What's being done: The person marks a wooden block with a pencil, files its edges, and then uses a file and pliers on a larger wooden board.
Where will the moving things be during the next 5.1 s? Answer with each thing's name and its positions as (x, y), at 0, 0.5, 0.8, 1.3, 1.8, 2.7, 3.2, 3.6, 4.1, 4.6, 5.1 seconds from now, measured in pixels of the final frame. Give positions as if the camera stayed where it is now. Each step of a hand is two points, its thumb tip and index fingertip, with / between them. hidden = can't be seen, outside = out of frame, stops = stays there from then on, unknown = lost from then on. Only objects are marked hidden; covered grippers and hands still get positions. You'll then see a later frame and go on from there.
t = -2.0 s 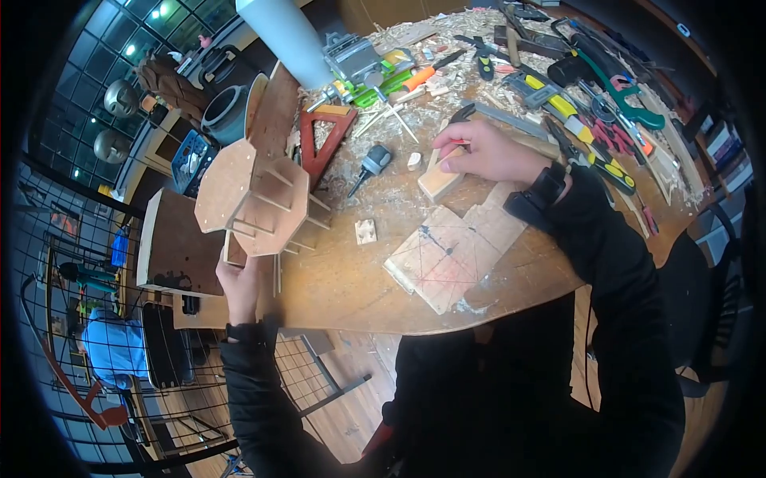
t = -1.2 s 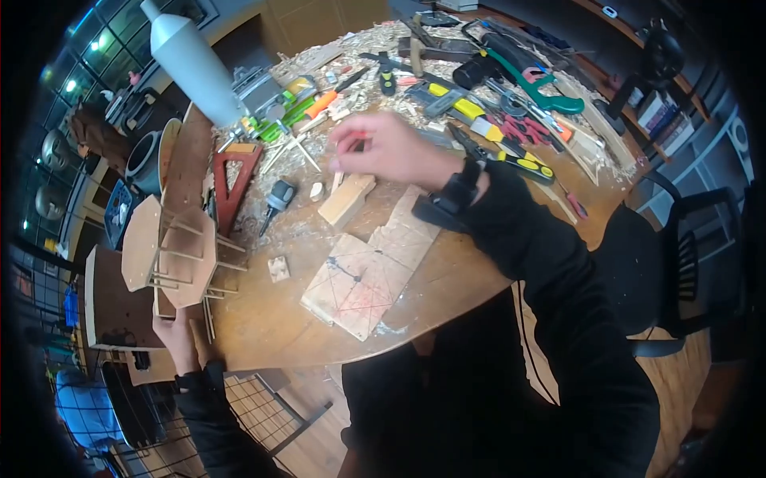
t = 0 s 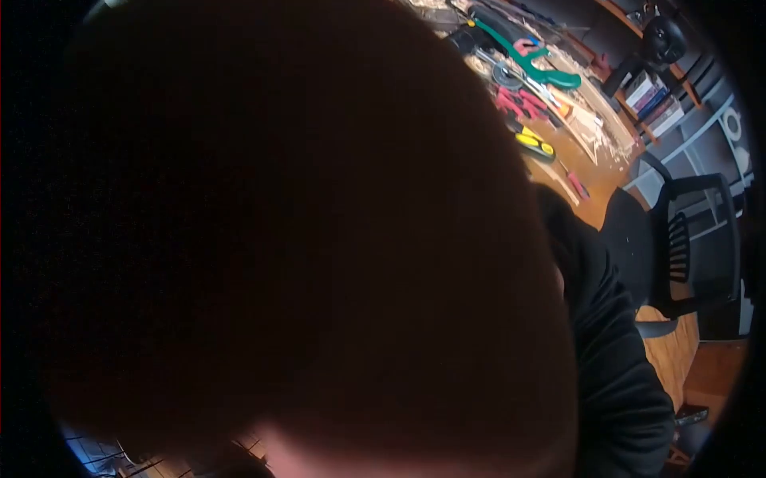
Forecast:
red pencil: hidden (379, 102) (395, 107) (397, 115) (399, 116) (371, 123) (272, 160) (209, 194) (156, 230) hidden hidden
octagonal wooden model with dowels: (130, 261) (130, 261) (130, 261) (130, 261) (130, 261) (130, 261) (130, 261) (126, 262) (117, 257) stops
long wooden board: hidden (149, 177) (149, 173) (148, 172) (148, 172) (137, 168) (132, 161) (131, 159) (133, 169) (135, 163) (137, 163)
left hand: (144, 320)/(133, 312) (150, 314)/(140, 301) (155, 309)/(148, 299) (157, 310)/(154, 300) (150, 310)/(153, 306) (142, 313)/(144, 306) (143, 310)/(145, 306) (146, 310)/(144, 304) (141, 310)/(143, 307) (142, 313)/(141, 308) (143, 316)/(139, 308)
right hand: (157, 441)/(113, 379) (364, 117)/(346, 111) (379, 117)/(364, 110) (379, 128)/(365, 118) (380, 130)/(365, 122) (360, 132)/(339, 131) (242, 234)/(234, 215) (151, 288)/(172, 242) (138, 262)/(149, 239) (138, 247)/(156, 232) (143, 245)/(160, 238)

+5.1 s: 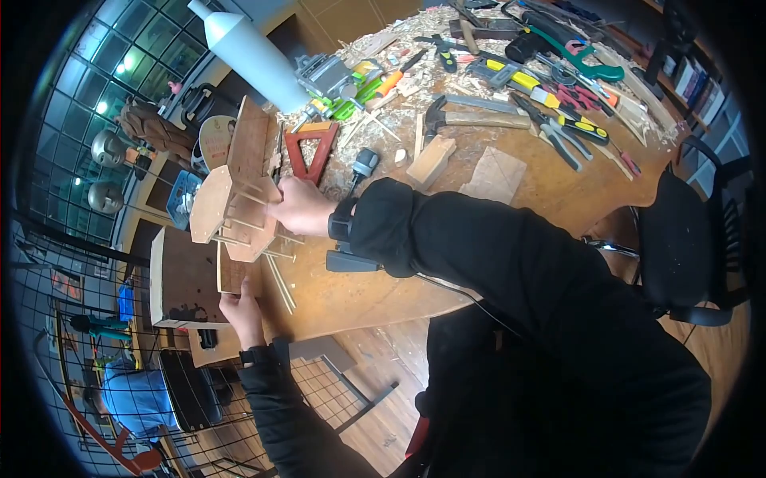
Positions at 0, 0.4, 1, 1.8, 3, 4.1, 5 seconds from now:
red pencil: hidden hidden (466, 83) (490, 102) (466, 131) (449, 140) (445, 149)
small wooden block: (431, 160) (431, 160) (431, 160) (431, 160) (419, 154) (419, 168) (411, 169)
left hand: (245, 278)/(241, 272) (246, 279)/(241, 274) (267, 302)/(242, 292) (429, 183)/(407, 160) (418, 170)/(395, 126) (427, 178)/(410, 149) (427, 175)/(408, 148)
right hand: (265, 207)/(281, 204) (272, 208)/(287, 207) (449, 75)/(458, 98) (477, 92)/(485, 112) (449, 146)/(444, 139) (449, 145)/(442, 143) (449, 157)/(436, 148)

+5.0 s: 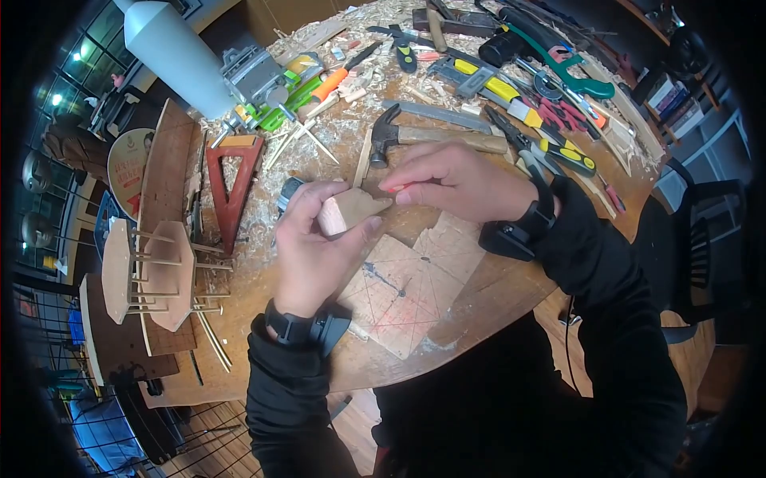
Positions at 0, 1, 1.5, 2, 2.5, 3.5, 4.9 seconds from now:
red pencil: (399, 189) (404, 177) (401, 177) (388, 161) (387, 159) (429, 165) (422, 185)
small wooden block: (352, 209) (362, 210) (376, 214) (380, 205) (373, 199) (365, 200) (382, 204)
left hand: (372, 222)/(348, 186) (376, 226)/(358, 191) (379, 231)/(369, 189) (384, 236)/(364, 173) (382, 234)/(334, 153) (355, 234)/(356, 162) (375, 233)/(360, 198)
right hand: (404, 201)/(387, 187) (398, 220)/(383, 188) (398, 232)/(382, 189) (406, 230)/(381, 182) (403, 228)/(377, 178) (400, 172)/(394, 176) (391, 190)/(388, 191)

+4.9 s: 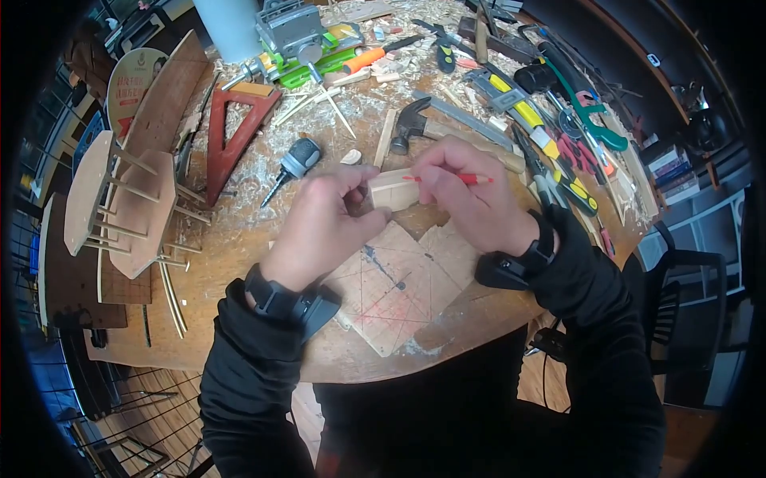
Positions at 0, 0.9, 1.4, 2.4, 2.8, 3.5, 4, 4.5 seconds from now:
red pencil: (455, 178) (442, 183) (434, 175) (427, 181) stops
right hand: (422, 175)/(416, 176) (422, 187)/(417, 179) (418, 179)/(417, 172) (405, 195)/(406, 187) (409, 191)/(408, 185) (412, 196)/(413, 188) (410, 189)/(410, 183) (409, 188)/(410, 182)

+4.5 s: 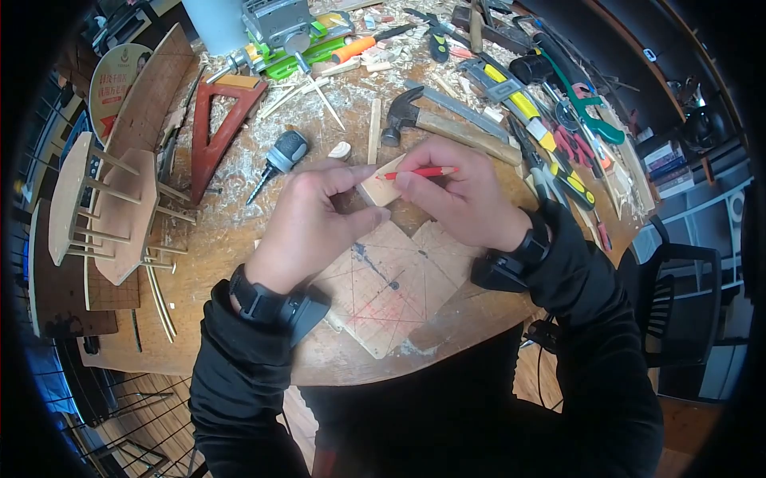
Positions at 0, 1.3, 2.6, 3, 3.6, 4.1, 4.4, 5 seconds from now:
red pencil: (421, 172) (425, 177) (425, 178) (424, 175) (426, 175) (427, 176) (431, 173) (439, 155)
right hand: (402, 182)/(402, 176) (403, 188)/(406, 180) (404, 186)/(407, 180) (405, 185)/(408, 178) (406, 185)/(409, 178) (406, 186)/(412, 177) (407, 183)/(414, 176) (417, 161)/(414, 155)

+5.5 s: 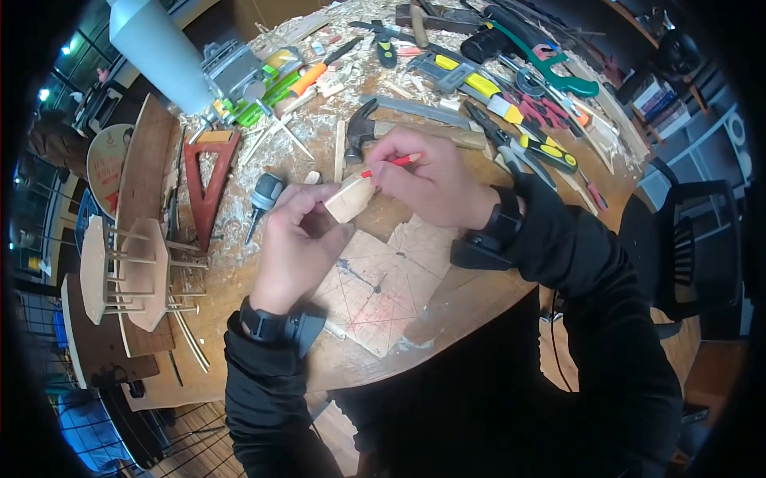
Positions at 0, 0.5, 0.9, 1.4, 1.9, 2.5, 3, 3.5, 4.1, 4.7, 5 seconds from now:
red pencil: (390, 165) (388, 166) (388, 167) (389, 164) (388, 158) (389, 159) (385, 161) (385, 169) (379, 177) stops
right hand: (375, 172)/(371, 168) (372, 179)/(367, 173) (371, 179)/(368, 172) (370, 174)/(366, 168) (366, 165)/(359, 165) (366, 167)/(360, 166) (365, 170)/(357, 166) (362, 180)/(358, 177) (362, 192)/(358, 186) (360, 199)/(356, 190) (361, 200)/(355, 190)

